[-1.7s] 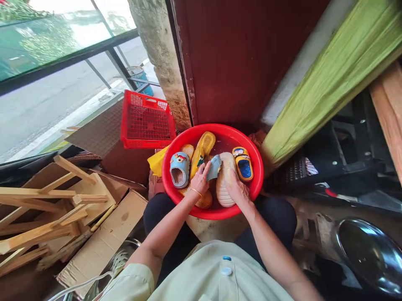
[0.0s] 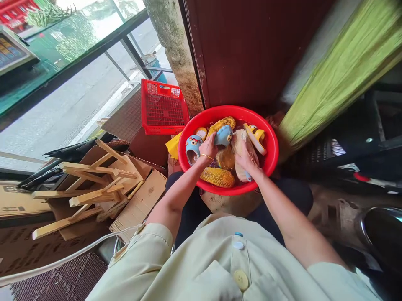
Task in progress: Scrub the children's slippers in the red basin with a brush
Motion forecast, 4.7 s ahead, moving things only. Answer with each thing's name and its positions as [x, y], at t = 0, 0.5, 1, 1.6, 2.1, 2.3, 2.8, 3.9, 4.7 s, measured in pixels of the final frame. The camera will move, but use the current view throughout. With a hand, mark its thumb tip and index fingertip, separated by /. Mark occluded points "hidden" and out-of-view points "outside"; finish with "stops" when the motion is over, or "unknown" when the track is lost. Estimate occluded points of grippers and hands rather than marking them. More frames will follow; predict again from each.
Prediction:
light blue cartoon slipper: [223, 136] [226, 138] [222, 145] [218, 154] [222, 157] [226, 157] [230, 160] [225, 161] [224, 157]
scrub brush with blue handle: [239, 143] [235, 140] [235, 138] [228, 149] [223, 157] [236, 147] [241, 146] [233, 153] [229, 159]
right hand: [238, 155]/[243, 139] [231, 151]/[232, 141] [232, 153]/[234, 141] [231, 156]/[235, 146] [225, 161]/[228, 153] [234, 155]/[238, 148] [242, 156]/[247, 146] [233, 163]/[234, 156] [232, 167]/[232, 162]

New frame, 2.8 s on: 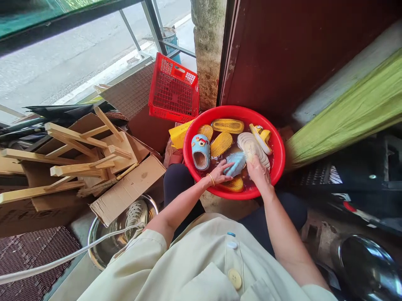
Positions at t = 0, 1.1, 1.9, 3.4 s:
scrub brush with blue handle: [251, 153] [240, 158] [235, 163] [251, 159]
left hand: [232, 181]/[234, 164] [231, 177]/[228, 153] [227, 173]/[215, 151] [233, 167]/[233, 148]
right hand: [249, 163]/[255, 155] [239, 168]/[240, 161] [236, 172]/[236, 166] [255, 167]/[254, 161]

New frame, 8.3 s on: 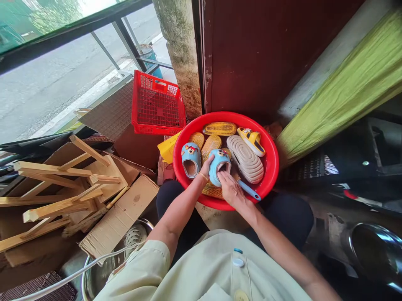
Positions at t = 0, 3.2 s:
light blue cartoon slipper: [220, 166] [214, 159]
left hand: [213, 155]/[221, 157] [206, 151]/[216, 151]
right hand: [223, 184]/[214, 176] [225, 179]/[224, 171]

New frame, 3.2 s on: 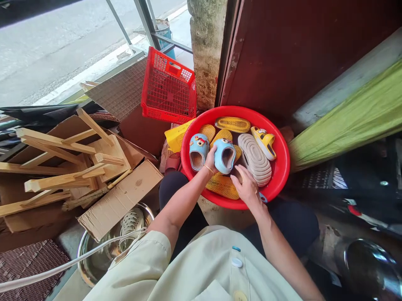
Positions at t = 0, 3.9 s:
light blue cartoon slipper: [224, 156] [239, 159]
scrub brush with blue handle: [250, 185] [264, 181]
left hand: [218, 146]/[228, 148] [241, 164]/[237, 157]
right hand: [235, 177]/[234, 169] [271, 190]/[267, 180]

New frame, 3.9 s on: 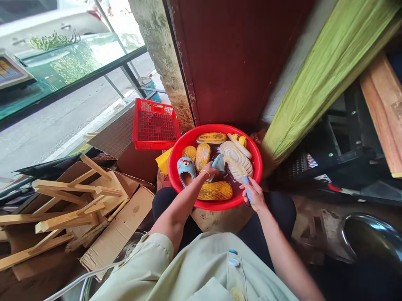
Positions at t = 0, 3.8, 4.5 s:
light blue cartoon slipper: [218, 164] [218, 154] [203, 156]
left hand: [220, 168]/[216, 163] [218, 155]/[217, 152] [196, 154]/[206, 156]

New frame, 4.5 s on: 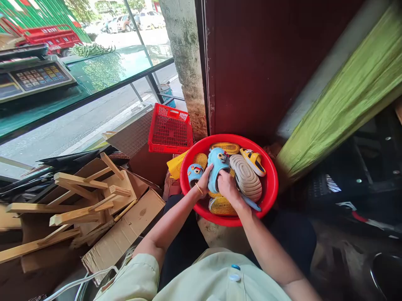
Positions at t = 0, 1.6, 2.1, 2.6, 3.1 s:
light blue cartoon slipper: [218, 167] [226, 182] [221, 182] [221, 179] [222, 166]
left hand: [211, 164]/[220, 167] [225, 177]/[232, 181] [218, 169]/[226, 174] [217, 168]/[220, 169] [218, 167]/[215, 159]

